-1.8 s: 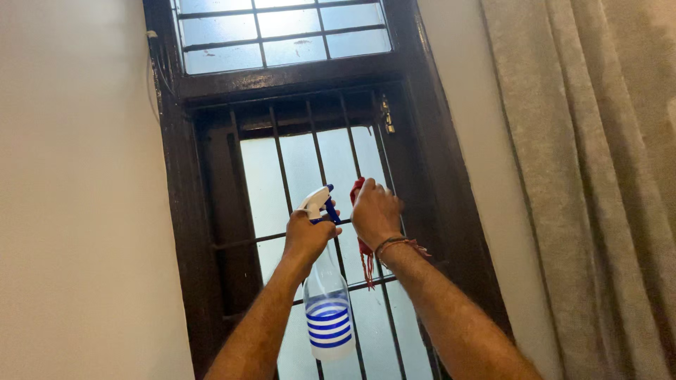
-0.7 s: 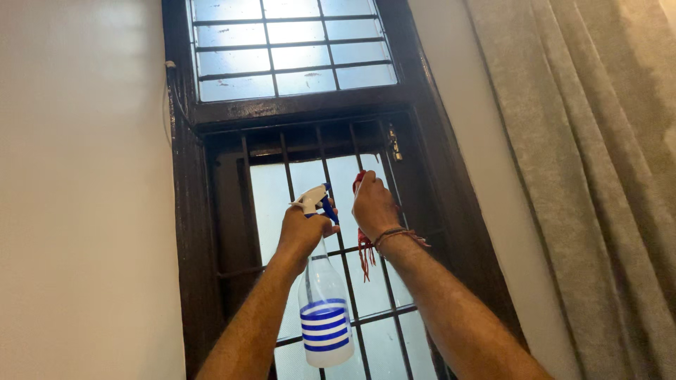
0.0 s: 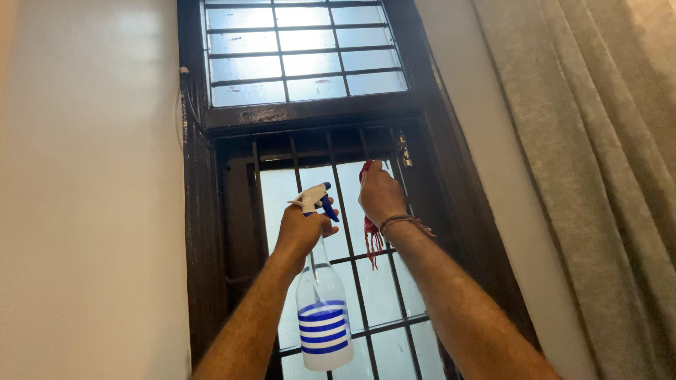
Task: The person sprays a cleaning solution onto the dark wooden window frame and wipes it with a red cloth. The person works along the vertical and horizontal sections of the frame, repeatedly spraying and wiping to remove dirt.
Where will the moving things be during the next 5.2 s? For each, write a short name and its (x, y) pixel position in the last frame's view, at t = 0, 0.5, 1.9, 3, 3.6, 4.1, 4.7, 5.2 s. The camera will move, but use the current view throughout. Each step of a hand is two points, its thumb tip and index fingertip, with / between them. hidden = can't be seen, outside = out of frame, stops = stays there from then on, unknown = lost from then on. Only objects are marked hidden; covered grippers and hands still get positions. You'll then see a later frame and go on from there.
clear spray bottle with blue stripes: (320, 287) (324, 300) (303, 334) (292, 337) (284, 320) (280, 308) (277, 299) (273, 308)
red fringed cloth: (367, 185) (372, 203) (379, 241) (341, 241) (338, 221) (334, 200) (333, 187) (337, 205)
left hand: (330, 229)/(323, 197) (336, 242)/(332, 214) (313, 272)/(311, 244) (302, 275)/(302, 251) (290, 261)/(289, 229) (288, 248)/(280, 211) (281, 240)/(276, 204) (279, 252)/(272, 214)
right hand: (364, 173)/(373, 176) (369, 192)/(378, 197) (376, 232)/(389, 231) (339, 239)/(354, 241) (335, 218)/(347, 219) (330, 198)/(343, 200) (329, 184)/(341, 190) (334, 204)/(344, 210)

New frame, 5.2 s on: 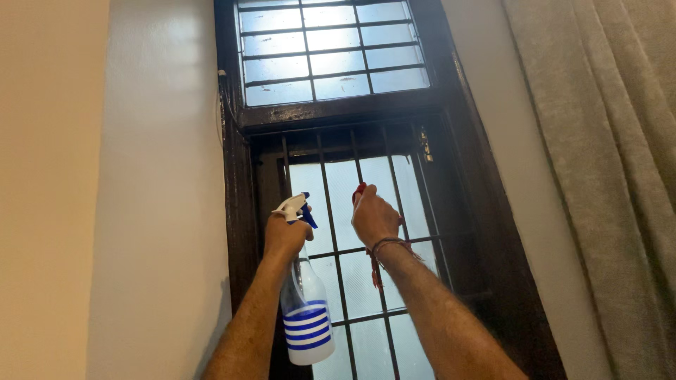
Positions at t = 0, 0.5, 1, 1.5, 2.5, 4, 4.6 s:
clear spray bottle with blue stripes: (302, 287) (306, 297) (295, 313) (287, 315) (282, 306) (271, 283) (270, 287)
red fringed cloth: (360, 197) (363, 219) (364, 226) (364, 227) (327, 224) (320, 183) (323, 191)
left hand: (308, 238)/(302, 204) (312, 243)/(313, 218) (301, 254)/(302, 229) (292, 251)/(296, 229) (286, 246)/(282, 228) (277, 229)/(271, 209) (277, 233)/(269, 214)
right hand: (357, 196)/(366, 202) (363, 218)/(373, 221) (363, 230)/(375, 230) (368, 236)/(375, 229) (327, 232)/(338, 225) (317, 183)/(327, 184) (320, 193)/(329, 197)

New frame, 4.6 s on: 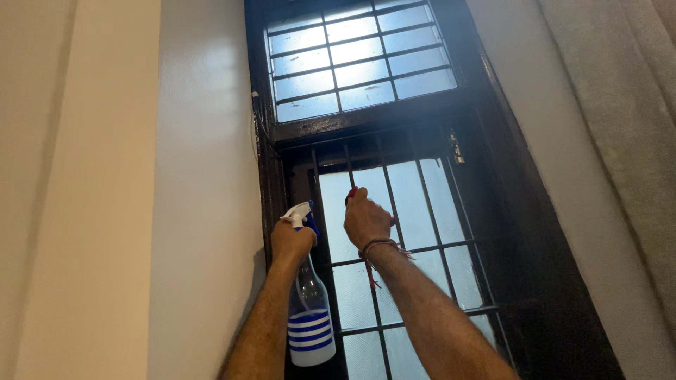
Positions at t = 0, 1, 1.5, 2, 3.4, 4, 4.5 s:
clear spray bottle with blue stripes: (306, 292) (297, 318) (290, 329) (295, 329) (287, 312) (286, 307) (286, 315)
red fringed cloth: (353, 198) (360, 234) (357, 238) (323, 243) (318, 211) (315, 196) (319, 209)
left hand: (311, 241)/(303, 223) (298, 257)/(295, 234) (289, 263)/(284, 233) (293, 263)/(289, 233) (287, 248)/(281, 234) (284, 244)/(278, 234) (285, 251)/(280, 238)
right hand: (350, 201)/(359, 204) (360, 238)/(370, 239) (353, 241)/(369, 241) (313, 248)/(332, 247) (314, 211)/(326, 214) (311, 196)/(322, 198) (314, 211)/(327, 214)

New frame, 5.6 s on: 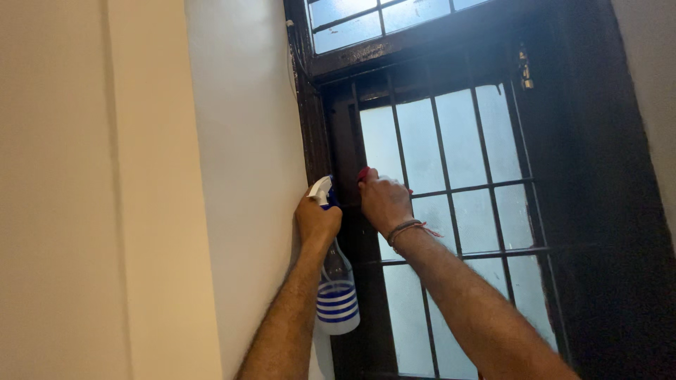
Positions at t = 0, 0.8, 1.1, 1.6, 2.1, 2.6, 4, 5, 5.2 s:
clear spray bottle with blue stripes: (333, 266) (334, 274) (336, 280) (337, 281) (339, 284) (346, 283) (364, 277) (365, 284) (366, 284)
red fringed cloth: (364, 177) (359, 201) (366, 203) (366, 204) (378, 201) (389, 201) (412, 197) (425, 195) (428, 195)
left hand: (330, 210)/(324, 184) (332, 218)/(326, 190) (335, 222)/(329, 194) (337, 226)/(331, 199) (341, 231)/(337, 200) (347, 230)/(346, 201) (369, 228)/(368, 196) (369, 234)/(365, 202) (370, 235)/(367, 204)
right hand: (360, 182)/(374, 181) (354, 210)/(354, 206) (365, 213)/(367, 208) (370, 209)/(363, 201) (381, 204)/(382, 200) (397, 208)/(394, 198) (420, 203)/(420, 193) (433, 200)/(435, 189) (440, 203)/(440, 191)

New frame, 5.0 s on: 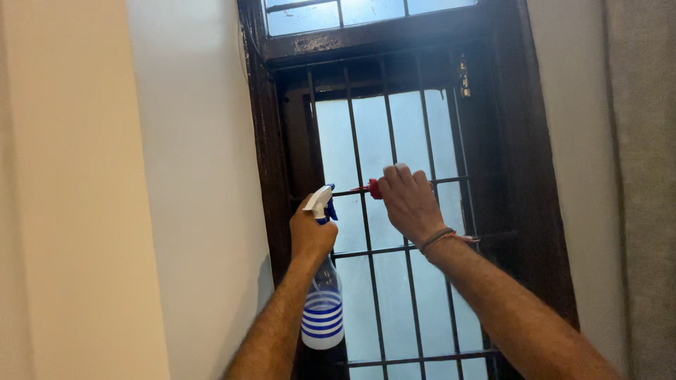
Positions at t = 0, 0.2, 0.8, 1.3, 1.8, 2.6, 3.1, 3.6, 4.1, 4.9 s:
clear spray bottle with blue stripes: (321, 277) (322, 277) (326, 275) (338, 271) (342, 274) (351, 277) (358, 275) (359, 277) (362, 274) (365, 274)
red fringed cloth: (379, 189) (382, 189) (409, 192) (404, 187) (413, 186) (438, 188) (443, 185) stops
left hand: (326, 227)/(322, 195) (326, 228)/(323, 197) (332, 229)/(329, 196) (344, 224)/(343, 194) (347, 226)/(342, 195) (358, 231)/(353, 197) (366, 229)/(360, 196) (369, 230)/(366, 197) stops
right hand: (386, 194)/(388, 184) (392, 197)/(393, 186) (410, 198)/(410, 180) (413, 191)/(411, 181) (426, 190)/(421, 176) (434, 196)/(440, 174) (444, 188)/(444, 172) (445, 187)/(447, 174) (454, 181)/(449, 175) (456, 185)/(453, 174)

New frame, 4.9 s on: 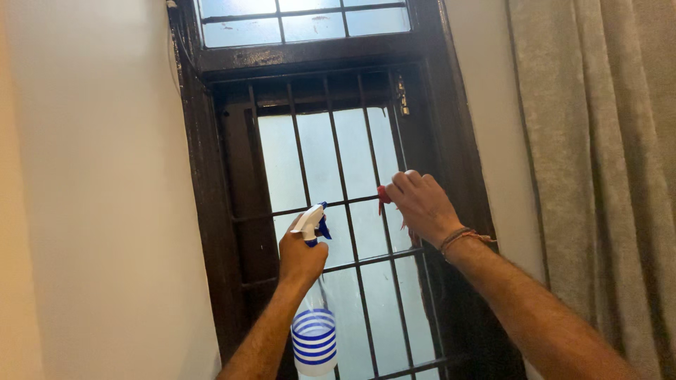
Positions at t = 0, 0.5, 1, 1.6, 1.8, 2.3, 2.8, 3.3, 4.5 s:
clear spray bottle with blue stripes: (313, 297) (315, 305) (320, 304) (321, 307) (323, 308) stops
red fringed cloth: (387, 195) (396, 193) (414, 190) (422, 186) (423, 187) (424, 187) (417, 207) (416, 210) (413, 201)
left hand: (318, 247)/(315, 213) (321, 252)/(315, 219) (329, 255)/(327, 223) (329, 257)/(330, 226) (330, 260)/(328, 227) (331, 259)/(328, 227) (334, 259)/(333, 228) stops
right hand: (398, 199)/(395, 189) (405, 195)/(401, 180) (422, 195)/(419, 181) (437, 192)/(434, 183) (436, 193)/(436, 185) (434, 192)/(439, 192) (414, 194)/(420, 195) (412, 200)/(409, 202) (408, 204)/(414, 206)

